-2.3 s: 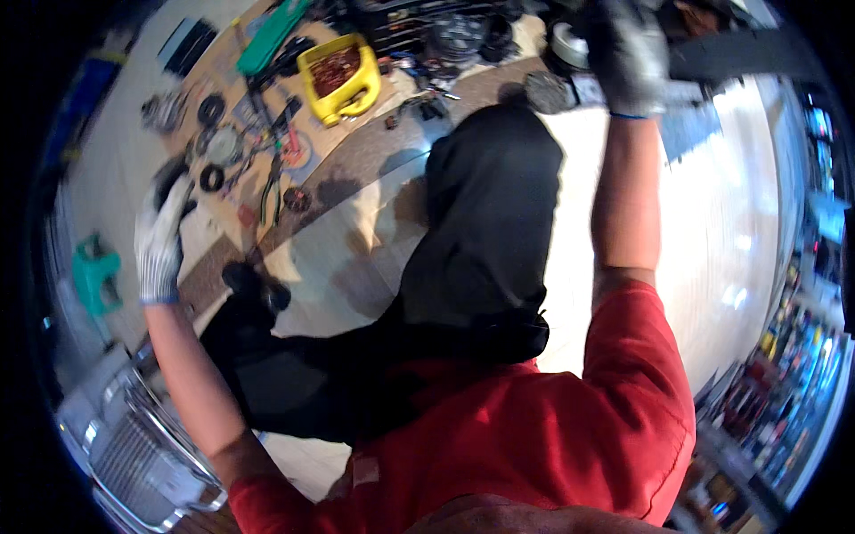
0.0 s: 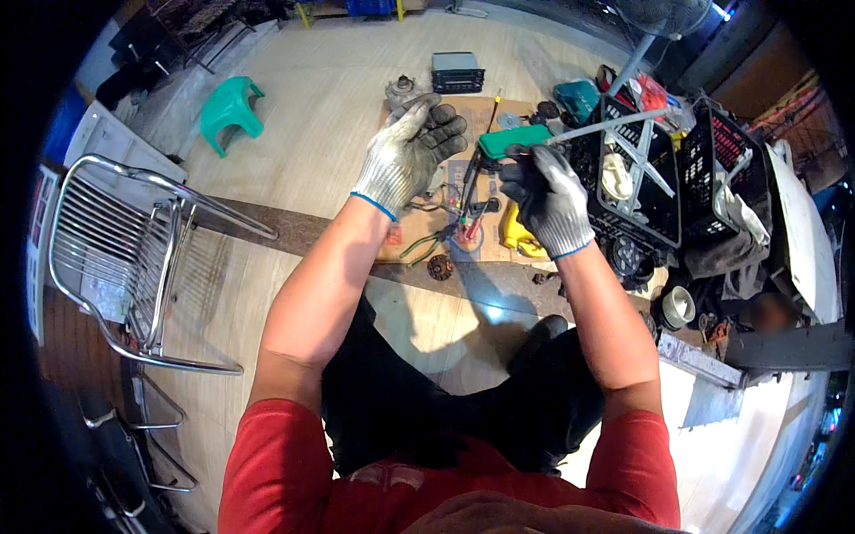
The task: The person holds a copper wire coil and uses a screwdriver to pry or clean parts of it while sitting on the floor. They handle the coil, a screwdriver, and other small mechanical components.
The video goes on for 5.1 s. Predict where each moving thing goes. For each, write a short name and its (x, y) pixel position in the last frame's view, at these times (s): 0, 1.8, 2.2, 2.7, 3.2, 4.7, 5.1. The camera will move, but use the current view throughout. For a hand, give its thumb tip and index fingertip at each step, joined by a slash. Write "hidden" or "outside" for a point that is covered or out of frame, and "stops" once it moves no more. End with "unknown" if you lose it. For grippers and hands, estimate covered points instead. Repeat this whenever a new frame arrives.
thin copper wire: hidden hidden hidden hidden hidden (484, 199) (472, 149)
left hand: (418, 106)/(437, 99) (488, 199)/(494, 190) (507, 233)/(496, 225) (439, 122)/(475, 130) (438, 120)/(467, 117) (484, 178)/(488, 184) (457, 139)/(459, 132)
right hand: (540, 152)/(528, 143) (535, 154)/(545, 128) (501, 163)/(498, 151) (521, 172)/(517, 165) (504, 179)/(502, 174) (523, 181)/(523, 168) (513, 175)/(514, 177)

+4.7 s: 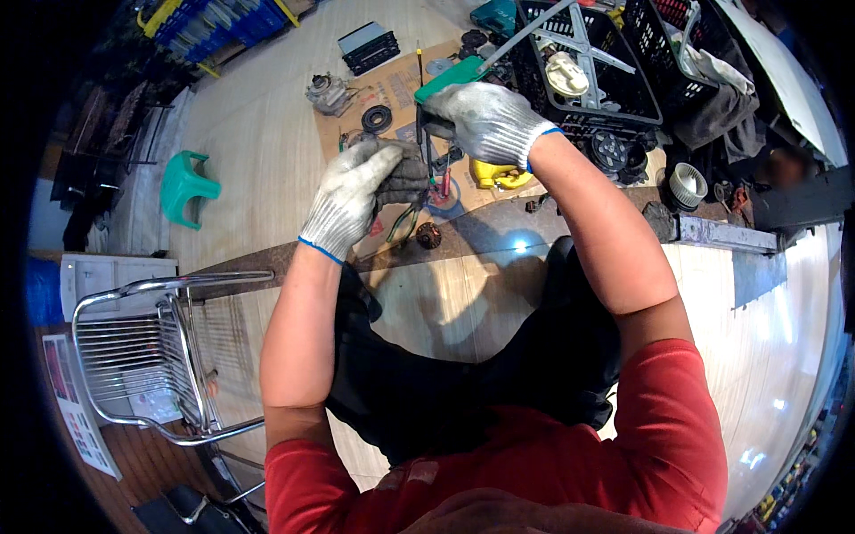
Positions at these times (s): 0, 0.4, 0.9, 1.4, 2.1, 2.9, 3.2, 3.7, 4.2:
thin copper wire: (409, 163) (371, 122) (353, 136) (347, 135) (380, 147) (392, 140) (385, 132) (380, 128) (375, 138)
left hand: (391, 146)/(406, 147) (346, 123)/(356, 111) (319, 124)/(349, 108) (322, 123)/(343, 108) (358, 132)/(377, 127) (387, 136)/(394, 138) (370, 128)/(388, 117) (363, 125)/(383, 109) (345, 114)/(363, 104)
right hand: (443, 125)/(438, 113) (423, 126)/(431, 126) (404, 160)/(420, 153) (410, 155)/(420, 159) (417, 159)/(412, 151) (403, 145)/(413, 139) (399, 148)/(399, 141) (394, 142)/(393, 129) (395, 155)/(400, 146)

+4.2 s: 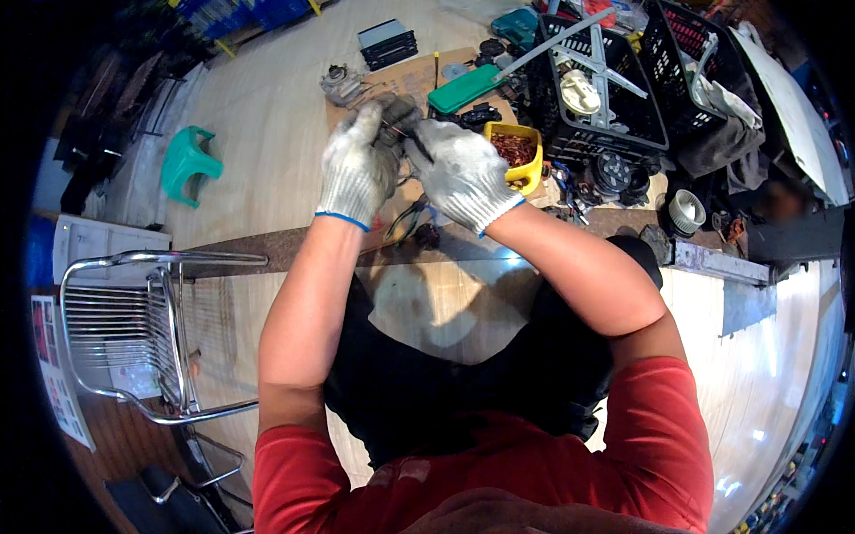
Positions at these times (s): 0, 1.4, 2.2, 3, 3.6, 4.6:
thin copper wire: (395, 129) (402, 136) (399, 129) (399, 130) (378, 135) (418, 145)
left hand: (369, 102)/(387, 95) (368, 108)/(406, 105) (378, 113)/(404, 102) (382, 117)/(391, 98) (356, 113)/(369, 93) (406, 147)/(415, 140)
right hand: (414, 149)/(419, 141) (424, 153)/(426, 145) (406, 156)/(425, 151) (421, 161)/(433, 158) (421, 173)/(407, 164) (429, 136)/(437, 132)

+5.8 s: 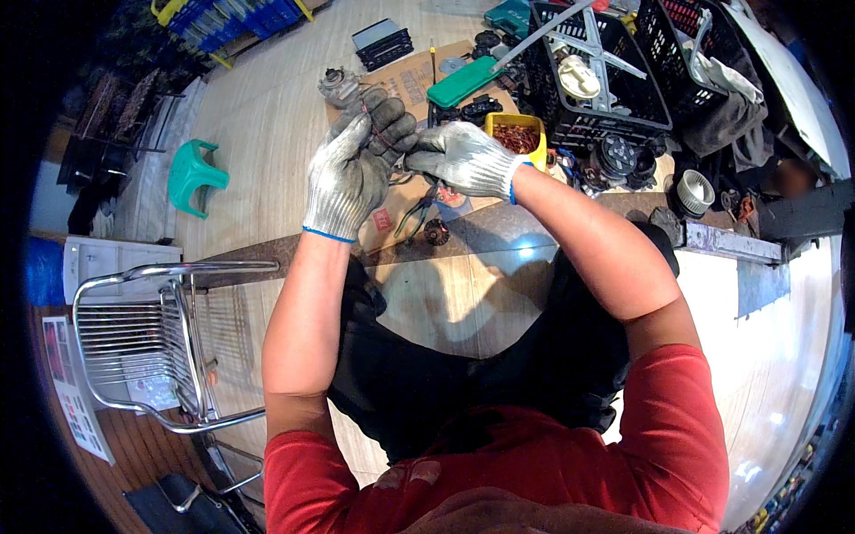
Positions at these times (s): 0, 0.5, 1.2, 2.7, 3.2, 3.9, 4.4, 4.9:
thin copper wire: (382, 139) (432, 165) (395, 123) (432, 159) (398, 124) (379, 135) (423, 164) (417, 140)
left hand: (358, 119)/(380, 99) (419, 167)/(425, 156) (383, 127)/(395, 111) (422, 166)/(429, 156) (390, 127)/(401, 112) (356, 118)/(378, 99) (416, 163)/(430, 155) (410, 149)/(412, 137)
right hand: (414, 167)/(410, 157) (443, 138)/(447, 127) (424, 141)/(423, 137) (447, 136)/(451, 124) (417, 150)/(422, 146) (415, 164)/(415, 158) (449, 139)/(449, 127) (434, 138)/(443, 130)

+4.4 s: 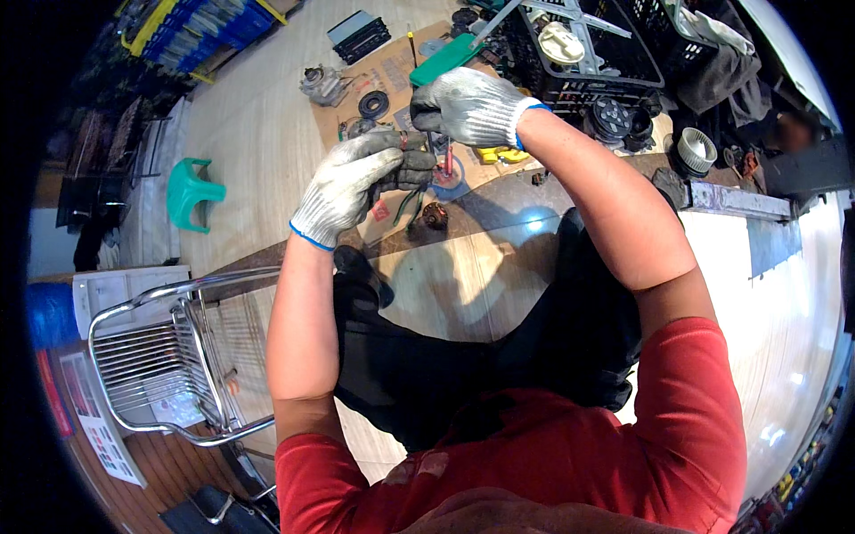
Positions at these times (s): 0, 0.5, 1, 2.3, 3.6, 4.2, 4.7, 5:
thin copper wire: (403, 150) (395, 126) (364, 122) (404, 145) (353, 118) (346, 126) (336, 126) (302, 128)
left hand: (393, 150)/(409, 139) (388, 136)/(391, 123) (349, 113)/(363, 94) (396, 150)/(410, 142) (332, 109)/(346, 88) (327, 108)/(334, 92) (313, 111)/(318, 93) (280, 114)/(283, 98)
right hand: (427, 120)/(426, 108) (409, 122)/(419, 112) (392, 144)/(397, 138) (423, 122)/(428, 115) (392, 142)/(390, 137) (413, 152)/(390, 145) (390, 154)/(388, 138) (403, 147)/(406, 129)

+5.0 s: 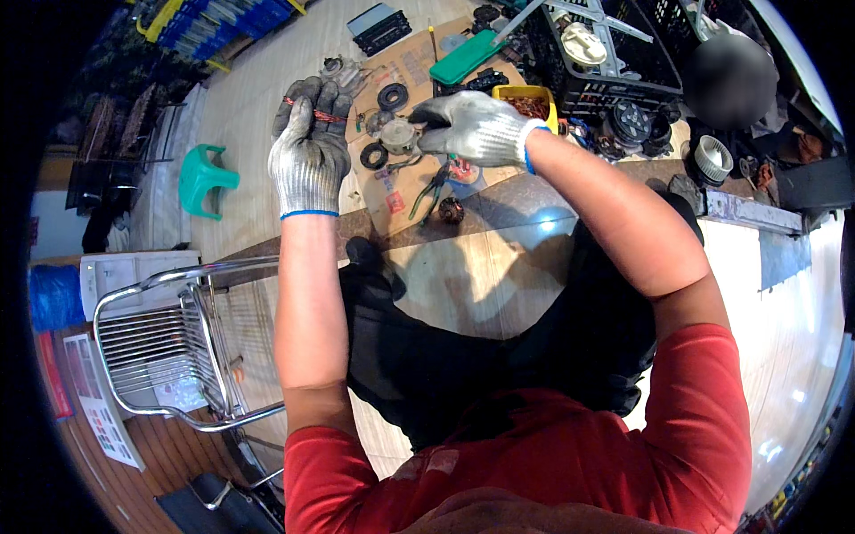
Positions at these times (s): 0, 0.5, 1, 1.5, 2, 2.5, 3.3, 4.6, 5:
thin copper wire: (321, 115) (362, 114) (425, 138) (408, 110) (381, 103) (374, 111) (340, 101) (429, 132) (437, 138)
left hand: (298, 100)/(301, 84) (336, 97)/(347, 78) (421, 151)/(422, 137) (410, 125)/(405, 113) (362, 100)/(375, 74) (360, 96)/(366, 74) (348, 103)/(362, 83) (430, 140)/(437, 127) (434, 155)/(435, 142)
right hand: (423, 138)/(427, 121) (406, 149)/(407, 151) (443, 106)/(450, 101) (426, 110)/(432, 104) (420, 138)/(414, 130) (414, 145)/(415, 136) (406, 141)/(411, 129) (452, 132)/(458, 125) (459, 106)/(459, 92)

